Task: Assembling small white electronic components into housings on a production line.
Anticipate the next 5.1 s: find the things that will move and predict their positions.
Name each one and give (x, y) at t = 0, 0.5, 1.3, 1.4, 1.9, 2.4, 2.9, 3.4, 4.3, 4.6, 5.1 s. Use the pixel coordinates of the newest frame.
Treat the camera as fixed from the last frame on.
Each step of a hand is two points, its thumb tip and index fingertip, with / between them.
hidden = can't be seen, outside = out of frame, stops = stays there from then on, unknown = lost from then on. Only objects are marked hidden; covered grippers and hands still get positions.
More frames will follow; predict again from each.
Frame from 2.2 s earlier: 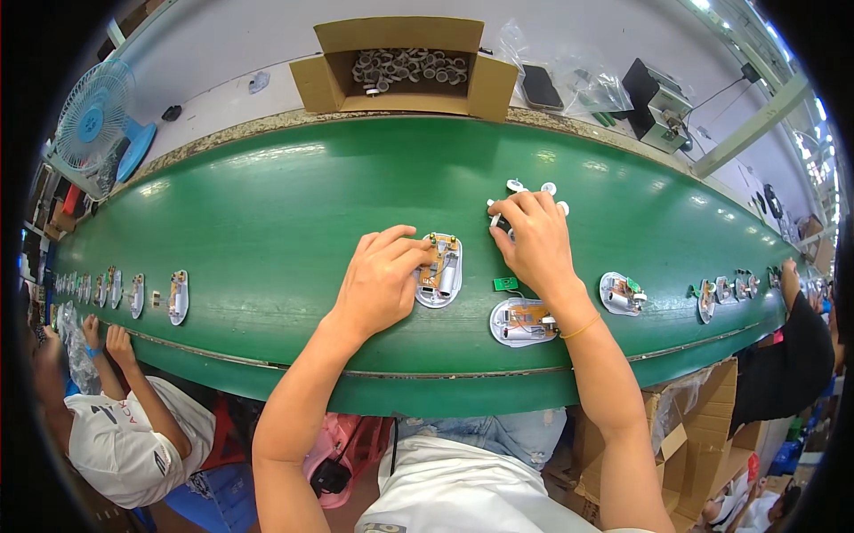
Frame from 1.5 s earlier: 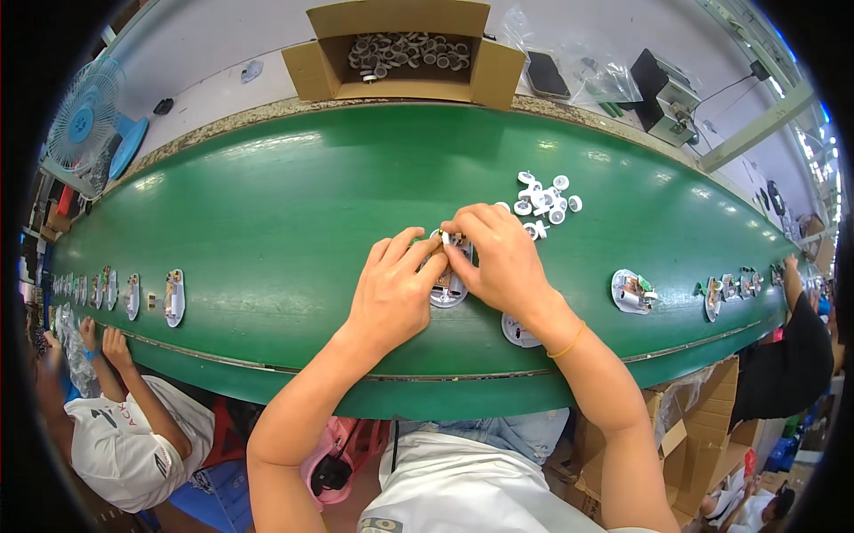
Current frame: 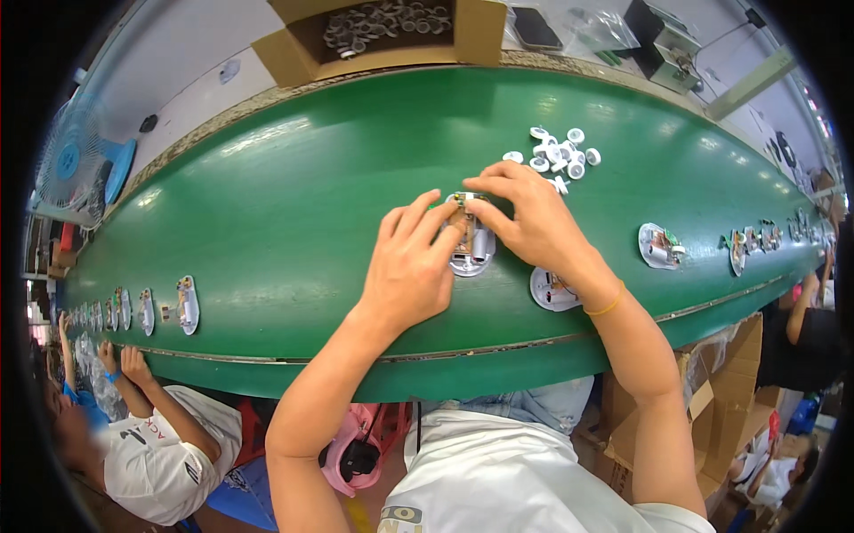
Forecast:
white mouse base with circuit board: (468, 236) (467, 241) (481, 252) (455, 262) (391, 287) (264, 376) stops
white mouse base with circuit board: (558, 288) (558, 288) (603, 278) (602, 277) (623, 266) (490, 425) stops
white mouse base with circuit board: (187, 305) (187, 305) (187, 305) (187, 305) (187, 305) (195, 299) (206, 286) (209, 289) stops
white scroll wheel: (470, 200) (468, 213) (507, 244) (479, 256) (411, 280) (268, 383) stops
white scroll wheel: hidden hidden hidden hidden hidden (532, 158) (504, 246) (467, 303) stops
left hand: (441, 255)/(464, 223) (454, 247)/(448, 210) (410, 293)/(419, 246) (394, 297)/(406, 251) (350, 314)/(353, 268) (206, 291)/(189, 280) (219, 284)/(204, 281) (212, 280)/(202, 281) (207, 284)/(196, 284) stops
right hand: (483, 201)/(478, 181) (515, 235)/(483, 184) (546, 309)/(538, 257) (557, 308)/(553, 255) (602, 281)/(602, 249) (551, 174)/(536, 153) (518, 256)/(499, 240) (477, 315)/(459, 301) stops

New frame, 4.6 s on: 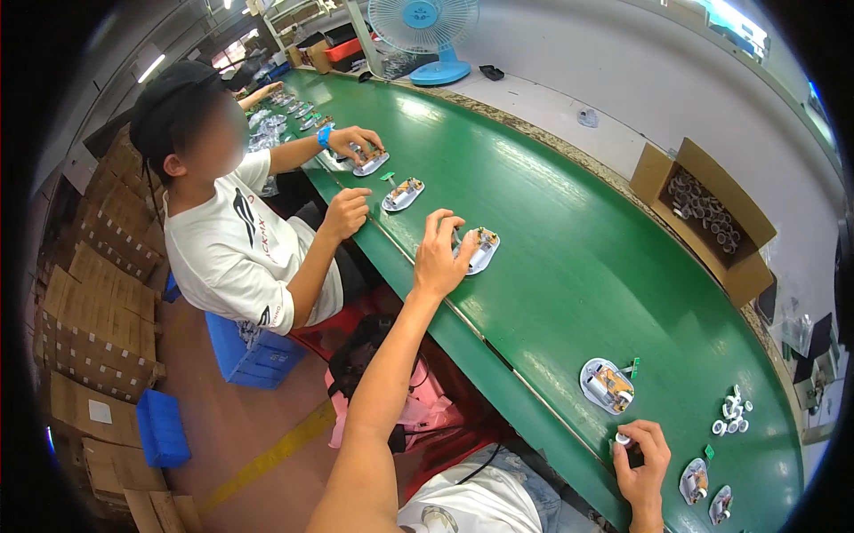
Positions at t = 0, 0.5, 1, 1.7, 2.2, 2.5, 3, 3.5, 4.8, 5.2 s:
white mouse base with circuit board: (479, 251) (480, 251) (482, 253) (493, 267) stops
white scroll wheel: (623, 437) (625, 434) (626, 434) (627, 432) (627, 433) (627, 433) (629, 435) (647, 421) (651, 415) (727, 439)

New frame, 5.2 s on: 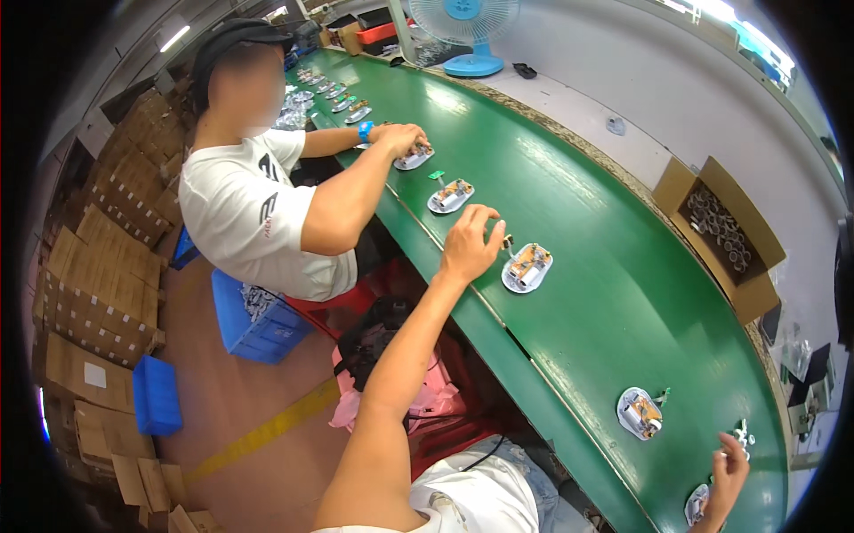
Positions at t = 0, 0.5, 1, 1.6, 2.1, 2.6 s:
white scroll wheel: (722, 454) (697, 477) (682, 491) (678, 497) (668, 491) (667, 490)
left hand: (493, 228)/(493, 220) (502, 249)/(519, 254) (494, 268)/(512, 267) (499, 273)/(513, 272) (495, 269)/(507, 271) (496, 268)/(506, 270)
right hand: (717, 455)/(719, 436) (696, 481)/(700, 465) (684, 493)/(686, 482) (677, 499)/(678, 492) (667, 497)/(668, 490) (664, 496)/(667, 488)

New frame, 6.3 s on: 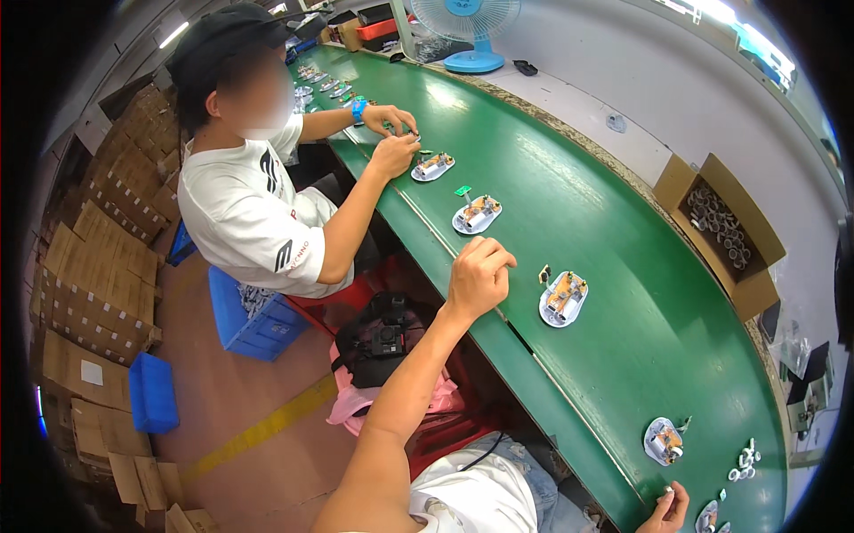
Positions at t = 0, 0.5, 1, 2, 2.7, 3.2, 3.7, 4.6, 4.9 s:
white mouse base with circuit board: (563, 298) (563, 298) (563, 298) (563, 298) (579, 312) (607, 347) (631, 404) stops
white scroll wheel: (669, 489) hidden hidden (667, 495) (659, 494) (664, 483) (632, 392) (635, 397) (627, 392)
left hand: (497, 266)/(508, 268) (495, 264)/(508, 266) (494, 263)/(506, 266) (510, 275)/(524, 260) (540, 305)/(555, 284) (569, 352)/(583, 332) (602, 429)/(624, 402) (595, 435)/(620, 408) (589, 436)/(621, 409)

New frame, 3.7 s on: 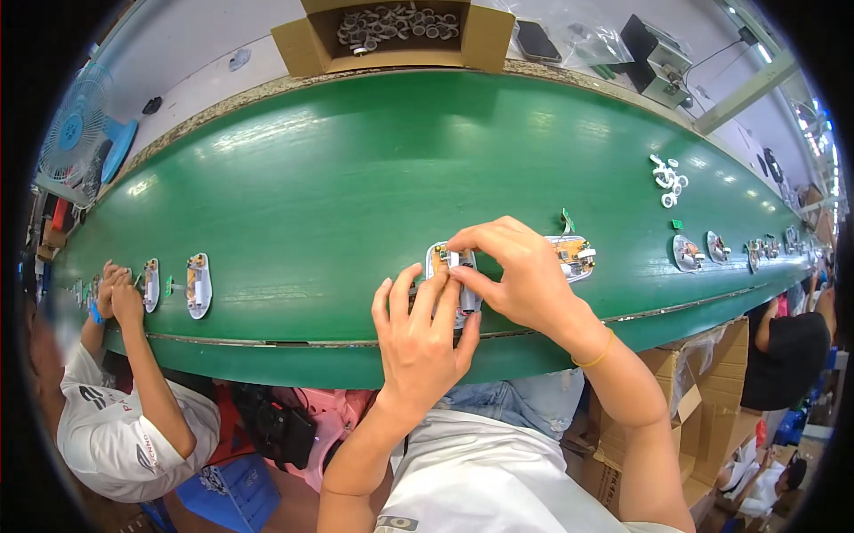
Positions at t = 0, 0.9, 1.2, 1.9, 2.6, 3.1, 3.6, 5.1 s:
white mouse base with circuit board: (452, 282) (458, 281) (458, 289) (465, 289) (473, 290) (491, 272) (491, 273) (498, 282)
white scroll wheel: (452, 260) (461, 257) (453, 259) hidden hidden (496, 239) (500, 238) (497, 251)
left hand: (470, 314)/(456, 276) (470, 325)/(461, 282) (466, 333)/(462, 283) (443, 309)/(452, 268) (481, 335)/(478, 280) (497, 307)/(487, 255) (497, 307)/(489, 258) (480, 264)/(482, 248)
right hand: (466, 266)/(458, 244) (470, 265)/(464, 251) (472, 267)/(464, 251) (433, 263)/(435, 257) (476, 275)/(473, 256) (505, 248)/(499, 239) (507, 246)/(501, 237) (500, 261)/(490, 245)

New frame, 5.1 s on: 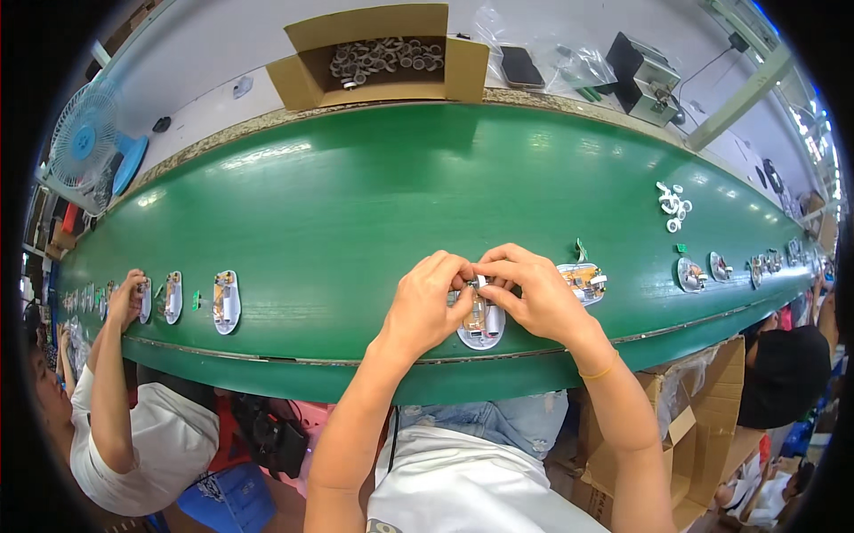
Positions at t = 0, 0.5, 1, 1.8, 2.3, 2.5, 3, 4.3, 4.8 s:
white mouse base with circuit board: (226, 301) (226, 301) (226, 301) (226, 301) (226, 301) (226, 301) (251, 284) (272, 284) (277, 283)
handful of white scroll wheels: (673, 205) (673, 205) (673, 205) (675, 200) (575, 130) (408, 132) (308, 199) (340, 187) (339, 190)
left hand: (465, 294)/(467, 278) (455, 298)/(456, 287) (340, 297)/(342, 269) (340, 326)/(342, 312) (266, 316)/(244, 302) (261, 294)/(211, 282) (279, 287)/(226, 270) (297, 293)/(242, 265) (283, 294)/(241, 268)
right hand: (485, 291)/(475, 275) (478, 292)/(472, 275) (645, 199)/(667, 186) (634, 168)/(639, 158) (578, 134)/(578, 130) (406, 140)/(407, 134) (311, 198)/(306, 189) (335, 191)/(337, 177) (336, 194)/(337, 181)

